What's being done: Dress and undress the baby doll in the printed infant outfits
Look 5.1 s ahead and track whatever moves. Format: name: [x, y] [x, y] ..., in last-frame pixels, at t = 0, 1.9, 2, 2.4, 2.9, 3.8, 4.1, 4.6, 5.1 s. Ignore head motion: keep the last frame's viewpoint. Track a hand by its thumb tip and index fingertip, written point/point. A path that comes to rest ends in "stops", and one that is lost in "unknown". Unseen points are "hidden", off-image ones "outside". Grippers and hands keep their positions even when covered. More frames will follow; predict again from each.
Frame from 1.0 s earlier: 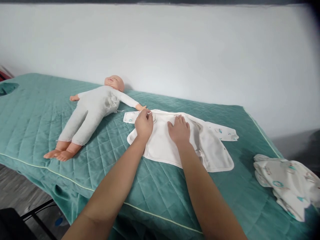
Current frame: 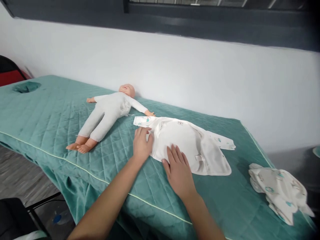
baby doll: [111, 110] [187, 136] [189, 136] [189, 141] [194, 141] [207, 136] [208, 136] [207, 137] [203, 141]
printed baby shirt: [181, 143] [211, 155] [211, 155] [154, 137] [167, 144] [170, 146] stops
right hand: [164, 159]/[165, 146] [193, 110]/[198, 109] [194, 110]/[201, 109] [168, 117]/[169, 109] [162, 119]/[167, 114] [167, 125]/[172, 124] [168, 125]/[172, 123] [168, 122]/[171, 120] [219, 131]/[215, 132]

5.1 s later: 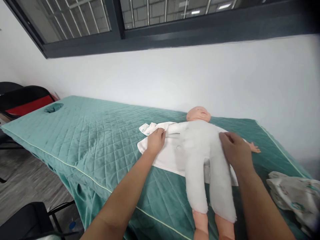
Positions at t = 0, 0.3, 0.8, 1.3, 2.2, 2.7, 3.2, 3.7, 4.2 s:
baby doll: [203, 147] [204, 148] [196, 145] [185, 142] [186, 144] [187, 155] [192, 149] [192, 149] [186, 154]
printed baby shirt: [173, 152] [170, 150] [165, 152] [158, 146] [161, 140] [171, 129] stops
left hand: [164, 132]/[165, 133] [163, 132]/[163, 133] [165, 126]/[166, 128] [169, 127]/[171, 129] [164, 129]/[162, 131] [197, 135]/[198, 135] [187, 148]/[185, 141] [198, 151]/[195, 151] [213, 133]/[212, 128]
right hand: [220, 134]/[218, 136] [224, 139]/[219, 141] [210, 140]/[208, 138] [202, 142]/[200, 132] [203, 140]/[203, 135] [199, 143]/[196, 132] [198, 142]/[195, 133] [198, 143]/[194, 134] [198, 143]/[192, 137]

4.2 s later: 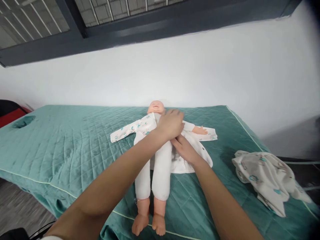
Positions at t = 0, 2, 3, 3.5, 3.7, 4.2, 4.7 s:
baby doll: [161, 148] [158, 153] [155, 150] stops
printed baby shirt: [146, 127] hidden hidden [159, 139] [161, 142] [158, 133] hidden
left hand: [183, 123]/[182, 119] [176, 131]/[180, 126] unknown

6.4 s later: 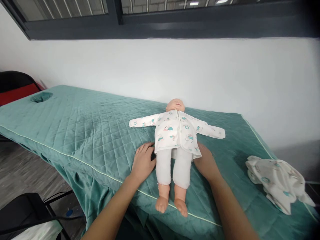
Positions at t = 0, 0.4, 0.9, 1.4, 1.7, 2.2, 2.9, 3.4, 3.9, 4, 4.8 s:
baby doll: [174, 141] [174, 141] [174, 141] [174, 141] [174, 141] [174, 141] [174, 141] [174, 141] [175, 141] [175, 141] [171, 127]
printed baby shirt: [175, 131] [175, 131] [177, 131] [177, 133] [177, 132] [176, 132] [174, 131] [174, 131] [174, 132] [174, 131] [173, 122]
left hand: [156, 156]/[157, 150] [156, 156]/[159, 151] [155, 155]/[158, 153] [152, 155]/[153, 157] [153, 155]/[154, 157] [149, 152]/[152, 153] [148, 151]/[150, 150] [146, 153]/[150, 148] [160, 124]/[165, 127] [163, 120]/[168, 123] [156, 108]/[162, 109]

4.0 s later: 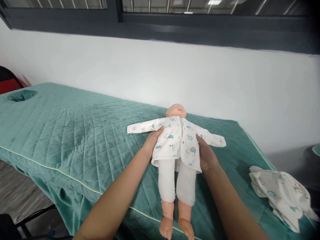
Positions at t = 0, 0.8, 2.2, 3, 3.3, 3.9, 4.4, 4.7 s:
baby doll: [177, 150] [172, 134] [176, 132] stops
printed baby shirt: [177, 140] [174, 129] [175, 130] [175, 126] [190, 132] [197, 140] stops
left hand: [165, 127]/[169, 130] [156, 114]/[162, 115] [131, 115]/[129, 113] [168, 139]/[173, 131] [149, 124]/[150, 125] [144, 129]/[141, 126] [151, 135]/[149, 127] [148, 137]/[150, 128]
right hand: [195, 134]/[186, 133] [201, 126]/[195, 125] [229, 138]/[236, 135] [180, 142]/[180, 133] [200, 136]/[201, 138] [224, 158]/[225, 162] [218, 170]/[216, 169] [242, 188]/[250, 176]

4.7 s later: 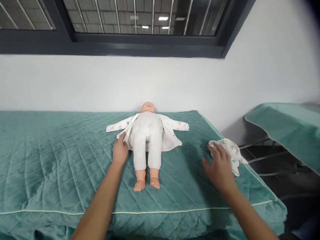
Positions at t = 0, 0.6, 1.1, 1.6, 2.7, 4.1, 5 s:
printed baby pants: [230, 153] [172, 156] [139, 149] [126, 143] [145, 143] [151, 148] [156, 145]
left hand: [126, 142]/[126, 132] [148, 169]/[141, 150] [89, 139]/[93, 134] unknown
right hand: [201, 158]/[204, 147] [173, 153]/[171, 148] [143, 154]/[145, 155] unknown

